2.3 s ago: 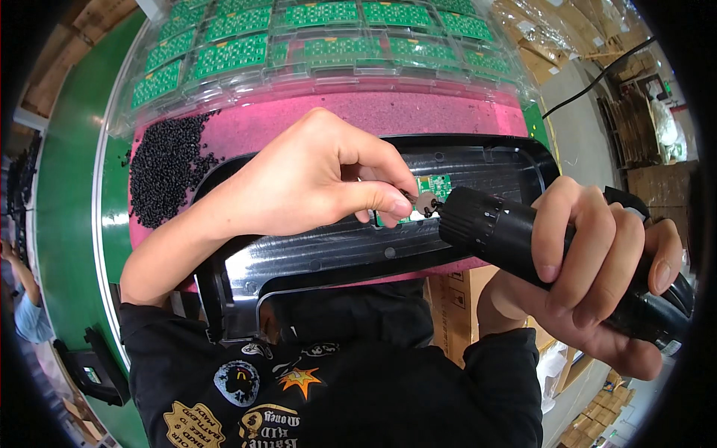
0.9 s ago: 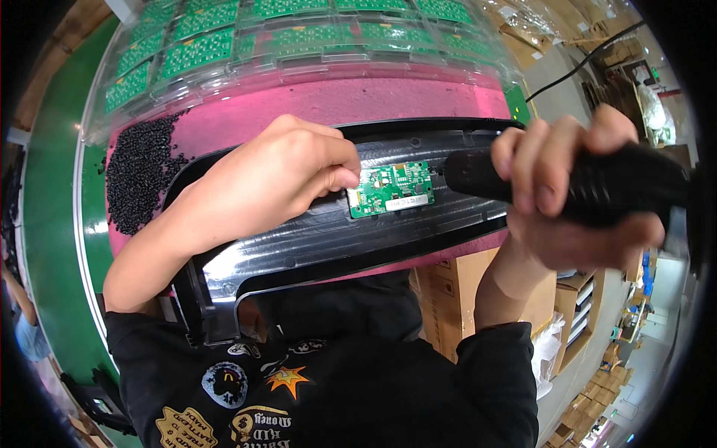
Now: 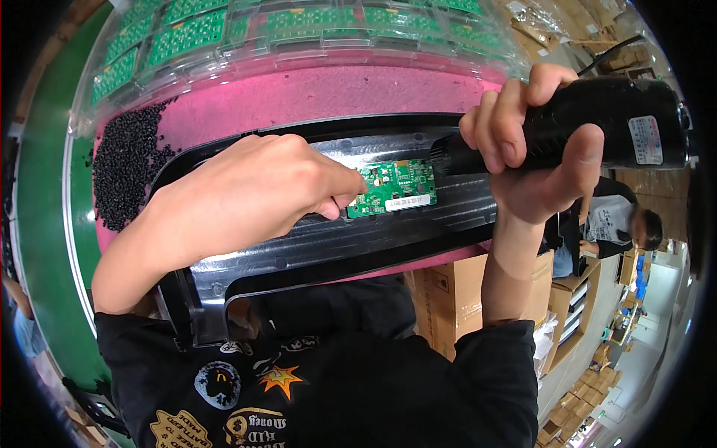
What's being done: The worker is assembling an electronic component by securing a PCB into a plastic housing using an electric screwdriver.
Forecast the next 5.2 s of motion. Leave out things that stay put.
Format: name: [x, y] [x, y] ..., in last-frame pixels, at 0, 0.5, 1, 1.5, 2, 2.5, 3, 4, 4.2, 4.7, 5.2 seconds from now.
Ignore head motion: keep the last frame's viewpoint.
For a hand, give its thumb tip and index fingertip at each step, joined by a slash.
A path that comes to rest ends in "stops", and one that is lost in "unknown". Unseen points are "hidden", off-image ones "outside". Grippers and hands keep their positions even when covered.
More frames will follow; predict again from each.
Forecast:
black electric screwdriver: [560, 129] [546, 211] [540, 217] [534, 130] [523, 86] [546, 190] [541, 193] [540, 152] [542, 151] [540, 182] [561, 233]
left hand: [320, 202]/[349, 188] [364, 206]/[363, 180] [345, 186]/[366, 164] [356, 137]/[336, 129] [327, 131]/[327, 110] [357, 175]/[363, 159] [366, 164]/[344, 157] [363, 166]/[354, 149] [360, 175]/[352, 158] [340, 199]/[339, 179] [376, 224]/[386, 190]
right hand: [614, 143]/[520, 84] [659, 358]/[664, 221] [615, 421]/[661, 246] [634, 186]/[479, 70] [449, 79]/[378, 53] [664, 336]/[649, 187] [623, 333]/[531, 181] [484, 358]/[382, 161] [476, 373]/[371, 177] [590, 342]/[474, 155] unknown

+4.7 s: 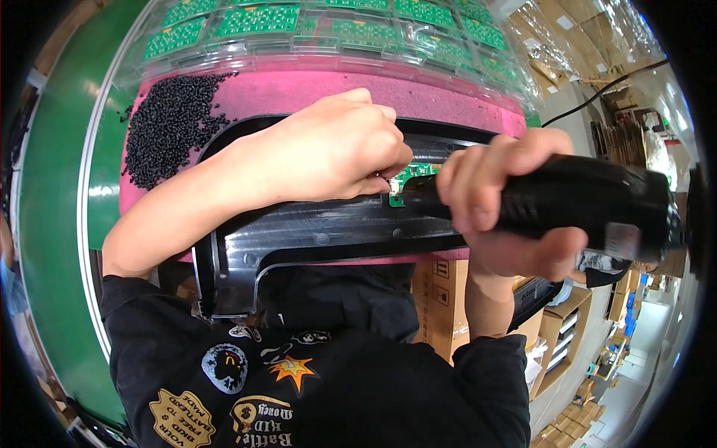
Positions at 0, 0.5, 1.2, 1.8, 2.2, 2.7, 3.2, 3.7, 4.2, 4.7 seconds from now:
black electric screwdriver: [543, 199] [570, 236] [571, 193] [571, 180] [574, 177] [498, 114] stops
black plastic housing with circuit board: [372, 206] [372, 206] [372, 206] [372, 206] [372, 206] [356, 191] [214, 233] [52, 266] [45, 247] [41, 290]
left hand: [378, 188]/[381, 169] [418, 204]/[427, 178] [388, 180]/[392, 168] [393, 183]/[394, 172] [405, 165]/[411, 153] [278, 144]/[282, 121] [138, 221]/[113, 220] [51, 288]/[49, 279] [45, 280]/[47, 276] [124, 81]/[128, 41]
right hand: [600, 249]/[511, 139] [652, 335]/[653, 224] [618, 207]/[563, 149] [608, 199]/[549, 141] [610, 200]/[553, 140] [588, 150]/[565, 120] [549, 88]/[527, 85] [482, 64]/[469, 67] [536, 193]/[531, 195] [563, 275]/[568, 274]

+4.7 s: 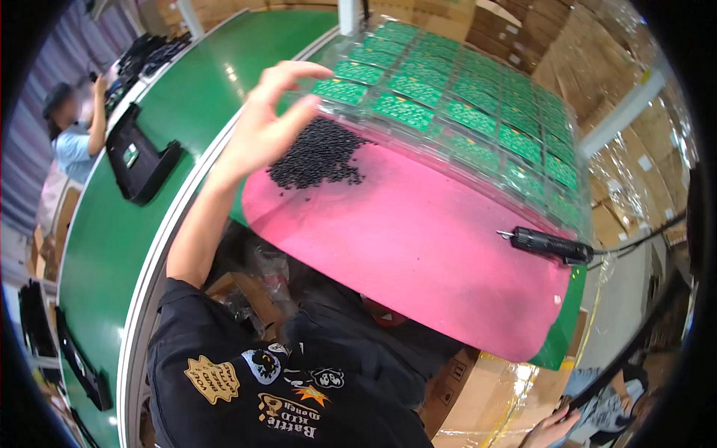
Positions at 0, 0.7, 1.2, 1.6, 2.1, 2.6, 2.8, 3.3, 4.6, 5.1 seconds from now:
black electric screwdriver: [549, 245] [549, 245] [549, 245] [549, 245] [549, 245] [549, 245] [549, 245] [549, 245] [585, 208] [572, 292]
black plastic housing: [633, 347] [441, 274] [433, 275] [431, 293] stops
green circuit board: [520, 143] [520, 143] [520, 143] [523, 146] [487, 263] [472, 280] [470, 278] [474, 278] stops
left hand: [307, 102]/[319, 75] [428, 225]/[440, 210] [423, 228]/[433, 212] [435, 197]/[461, 156] [448, 272]/[476, 238] [431, 286]/[462, 254] [428, 285]/[458, 253] [436, 290]/[462, 253] [450, 177]/[459, 172] [491, 240]/[496, 234]
right hand: [567, 407]/[571, 407] [524, 329]/[540, 312] [528, 155]/[530, 118] [519, 153]/[556, 109] [504, 292]/[524, 254] [485, 308]/[504, 274] [483, 307]/[502, 273] [487, 311]/[505, 274] [629, 220]/[602, 179] [652, 352]/[646, 272]

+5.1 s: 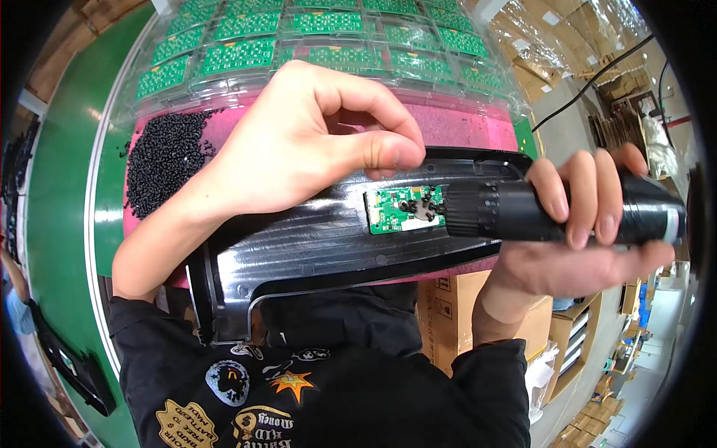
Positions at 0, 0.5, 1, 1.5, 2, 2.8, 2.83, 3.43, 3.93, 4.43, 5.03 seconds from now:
black electric screwdriver: [555, 211] [544, 222] [549, 219] [556, 171] [549, 154] [531, 222] [530, 223] [513, 192] [499, 159] [483, 133] [511, 223]
bunch of small black screws: [421, 207] [420, 191] [426, 200] hidden hidden [430, 208] [431, 208] hidden hidden hidden [414, 203]
left hand: [406, 166]/[410, 155] [391, 203]/[396, 179] [394, 203]/[400, 183] [379, 207]/[376, 195] [363, 225]/[358, 210] [387, 225]/[382, 204] [388, 226]/[384, 205] [373, 178]/[369, 167] [376, 142]/[365, 132] [374, 155]/[370, 137] [390, 191]/[391, 175]
right hand: [669, 258]/[644, 161] [647, 343]/[649, 211] [651, 325]/[645, 197] [621, 186]/[547, 122] [614, 187]/[534, 120] [640, 315]/[634, 212] [639, 314]/[632, 211] [629, 312]/[564, 163] [604, 178]/[479, 105] [537, 156]/[425, 94] [632, 365]/[634, 217]

